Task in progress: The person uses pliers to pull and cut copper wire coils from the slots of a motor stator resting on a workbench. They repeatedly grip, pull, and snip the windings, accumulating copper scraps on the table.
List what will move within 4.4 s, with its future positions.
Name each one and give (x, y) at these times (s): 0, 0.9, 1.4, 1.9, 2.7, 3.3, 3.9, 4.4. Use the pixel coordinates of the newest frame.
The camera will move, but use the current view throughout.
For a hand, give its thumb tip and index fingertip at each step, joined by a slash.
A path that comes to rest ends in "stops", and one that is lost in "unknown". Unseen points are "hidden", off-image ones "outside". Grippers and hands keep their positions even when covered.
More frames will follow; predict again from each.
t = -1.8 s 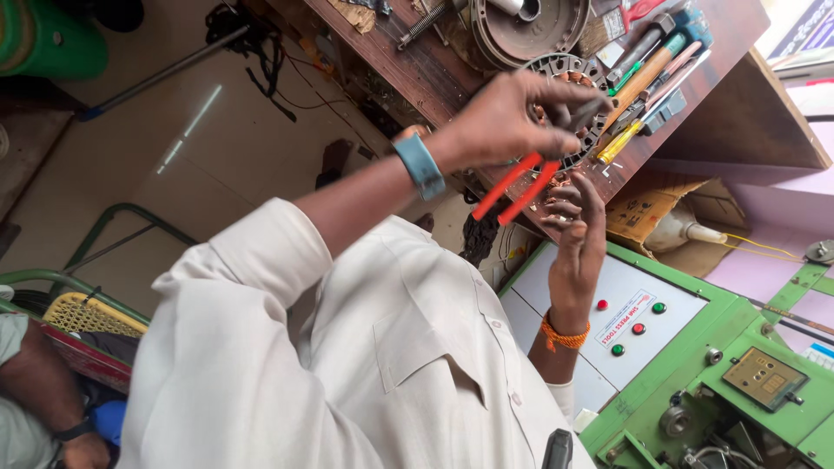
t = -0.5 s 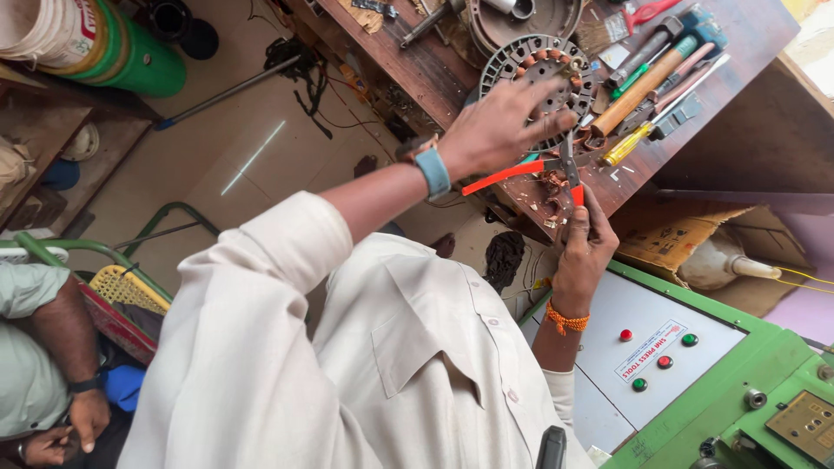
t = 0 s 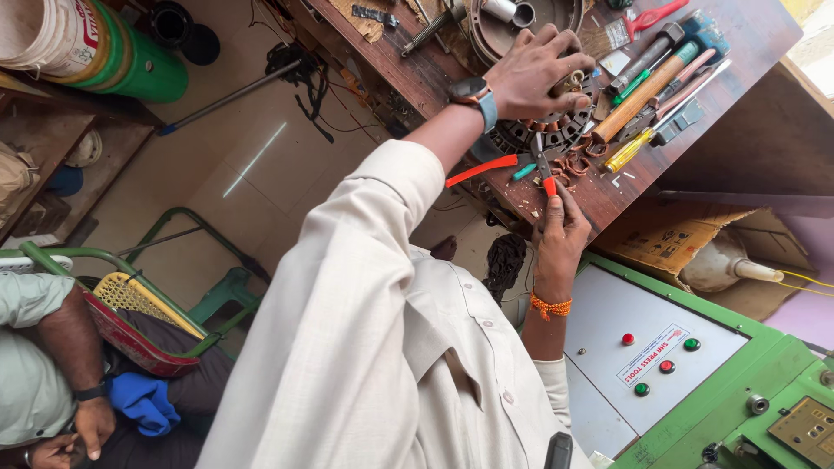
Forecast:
red-handled cutting pliers: (541, 163) (534, 226) (515, 264) (502, 255) (509, 211) (530, 228) (626, 267) (532, 257)
round motor stator with copper coils: (542, 99) (530, 171) (512, 192) (512, 192) (514, 159) (513, 165) (515, 208) (527, 196)
left hand: (586, 102)/(588, 61) (576, 179)/(583, 163) (473, 265)/(449, 257) (461, 322)/(461, 315) (561, 162)/(562, 142) (550, 174)/(560, 164) (603, 283)/(598, 312) (549, 181)/(553, 144)
right hand: (552, 198)/(548, 182) (546, 268)/(547, 248) (531, 304)/(528, 273) (510, 278)/(479, 273) (487, 242)/(482, 247) (520, 257)/(512, 260) (626, 296)/(639, 262) (544, 281)/(540, 259)

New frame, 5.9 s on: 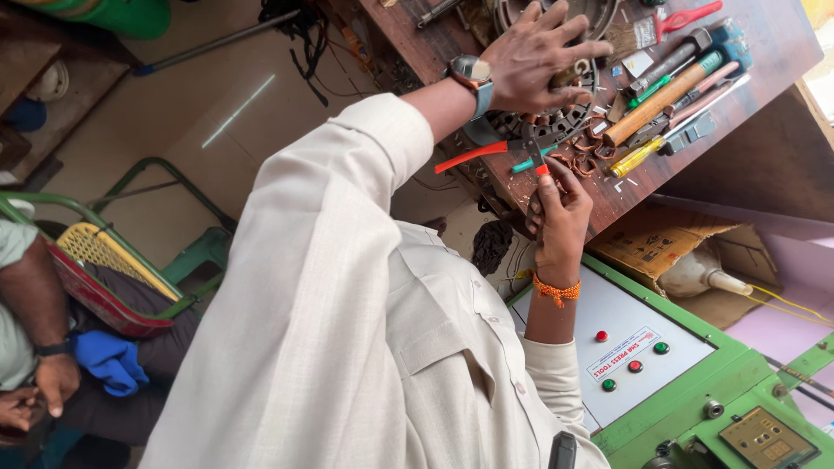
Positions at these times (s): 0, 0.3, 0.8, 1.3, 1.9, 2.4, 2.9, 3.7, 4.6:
red-handled cutting pliers: (532, 149) (529, 150) (518, 138) (502, 120) (515, 138) (587, 179) (641, 199) outside (501, 199)
round motor stator with copper coils: (540, 91) (540, 79) (540, 79) (527, 70) (530, 59) (514, 67) stops
left hand: (588, 94)/(605, 44) (505, 115)/(471, 108) (471, 212)/(472, 206) (579, 64)/(601, 13) (569, 67)/(575, 59) (594, 96)/(627, 8) (595, 210)/(578, 248) (439, 278)/(446, 263) (429, 84)/(428, 79)
right hand: (542, 177)/(540, 161) (549, 194)/(546, 168) (514, 168)/(479, 169) (488, 154)/(467, 158) (484, 168)/(482, 168) (555, 194)/(538, 190) (635, 220)/(645, 191) outside/(487, 464) (495, 233)/(489, 213)

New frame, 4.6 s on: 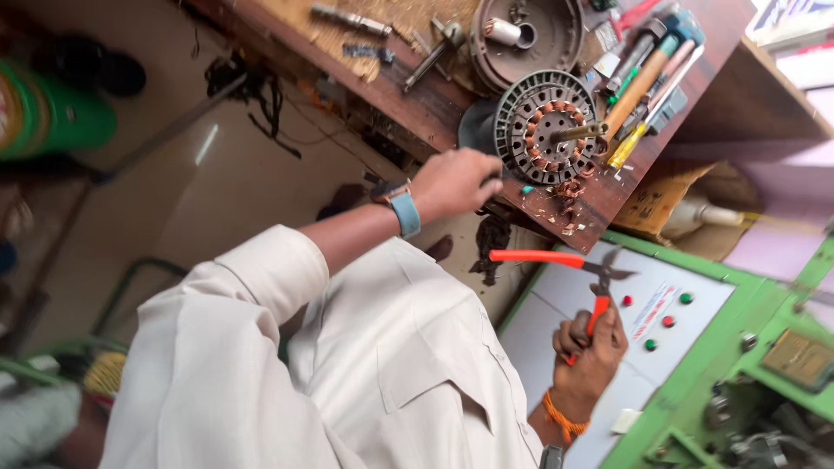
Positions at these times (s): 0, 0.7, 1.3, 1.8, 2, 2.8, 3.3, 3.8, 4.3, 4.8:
red-handled cutting pliers: (602, 274) (574, 185) (580, 181) (578, 168) (582, 170) (585, 167) (581, 174) (581, 176) (576, 181) (715, 231)
round motor stator with copper coils: (547, 128) (547, 128) (563, 117) (565, 107) (561, 107) (572, 100) (572, 100) (571, 103) (567, 103) (566, 111)
left hand: (496, 183)/(491, 175) (541, 176)/(533, 158) (619, 129)/(609, 93) (620, 114)/(613, 85) (614, 116)/(614, 89) (546, 241)/(543, 244) (566, 198)/(545, 198) (613, 111)/(607, 60) (604, 107)/(608, 61) (602, 77)/outside
right hand: (612, 309)/(591, 285) (600, 209)/(580, 207) (606, 208)/(587, 199) (595, 189)/(590, 179) (603, 195)/(594, 190) (603, 204)/(597, 175) (586, 193)/(556, 203) (566, 206)/(558, 213) (561, 205)/(562, 203) (737, 252)/(700, 223)

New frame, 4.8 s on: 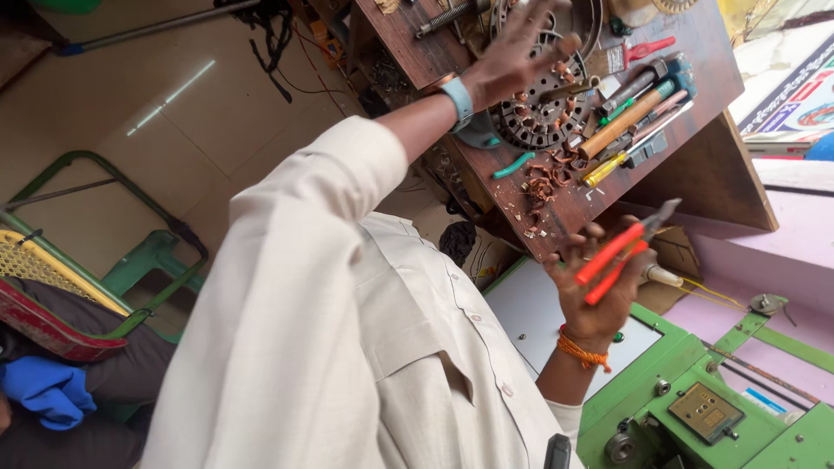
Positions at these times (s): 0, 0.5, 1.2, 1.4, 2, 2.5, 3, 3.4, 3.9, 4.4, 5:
red-handled cutting pliers: (639, 234) (623, 283) (641, 267) (650, 264) (586, 206) (551, 172) (538, 148) (533, 151) (539, 150) (552, 148) (552, 151)
left hand: (577, 52)/outside (392, 77)/(399, 73) (518, 185)/(522, 184) (518, 188)/(523, 196) (561, 231)/(546, 261) (485, 91)/(468, 81) (572, 47)/(576, 41) (580, 40)/(587, 46) (600, 50)/(589, 36) (476, 176)/(471, 167) (535, 221)/(518, 208)
right hand: (652, 258)/(628, 225) (626, 280)/(622, 276) (647, 278)/(617, 276) (656, 284)/(640, 263) (589, 227)/(591, 206) (561, 201)/(557, 182) (552, 177)/(543, 163) (539, 171)/(541, 161) (553, 181)/(545, 172) (560, 202)/(562, 161) (563, 171)/(514, 182)

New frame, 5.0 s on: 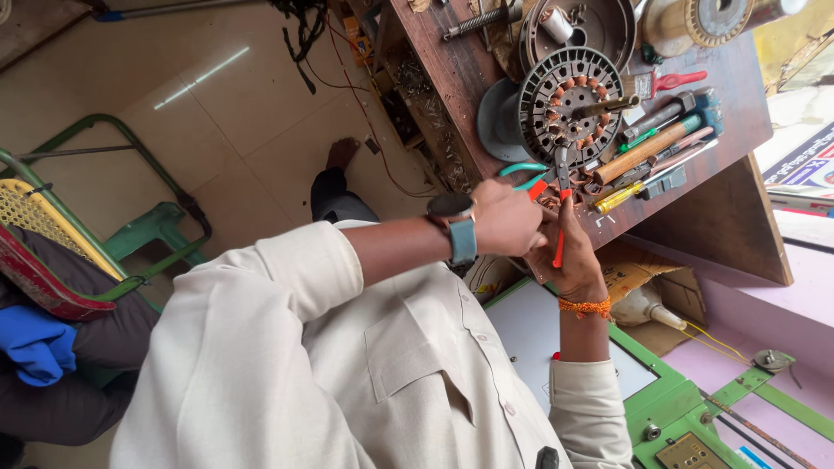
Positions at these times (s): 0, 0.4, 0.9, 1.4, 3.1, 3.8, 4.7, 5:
red-handled cutting pliers: (560, 175) (557, 178) (558, 172) (567, 191) (546, 180) (553, 177) (559, 182) (565, 178)
round motor stator with copper coils: (571, 107) (567, 113) (565, 113) (575, 126) hidden (571, 126) (583, 116) (583, 116)
left hand: (534, 244)/(518, 228) (615, 130)/(624, 85) (622, 131)/(607, 114) (615, 143)/(591, 124) unknown
right hand: (569, 196)/(517, 201) (549, 213)/(527, 209) (531, 201)/(524, 204) (557, 218)/(546, 225) (548, 210)/(548, 192) (554, 209)/(557, 192) (560, 212)/(533, 197) (562, 203)/(522, 199)

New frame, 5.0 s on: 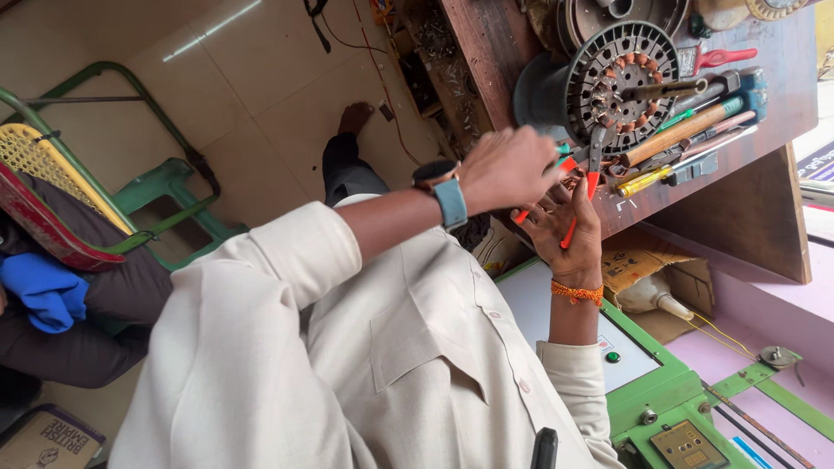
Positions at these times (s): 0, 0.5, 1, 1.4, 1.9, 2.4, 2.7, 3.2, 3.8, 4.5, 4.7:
red-handled cutting pliers: (592, 155) (582, 157) (573, 176) (665, 240) (668, 194) (570, 162) (571, 154) (571, 154) (585, 146) (584, 156) (580, 161)
round motor stator with copper coils: (622, 87) (612, 92) (604, 100) (615, 97) (615, 97) (608, 95) (603, 99) (609, 100) (617, 91) stops
left hand: (561, 173)/(544, 160) (673, 114)/(650, 97) (653, 128)/(631, 103) (670, 122)/(723, 68) (633, 202)/(610, 237) (628, 109)/(696, 35) (627, 132)/(653, 85) (641, 134)/(652, 86) (635, 102)/(643, 56) (523, 212)/(513, 205) (613, 131)/(645, 58)
right hand: (586, 181)/(543, 175) (547, 184)/(539, 187) (555, 203)/(546, 198) (653, 270)/(665, 250) (656, 226)/(675, 205) (572, 196)/(572, 177) (575, 188)/(571, 169) (570, 178)/(583, 168) (598, 189)/(590, 161) (581, 181)/(538, 170) (559, 184)/(538, 178)

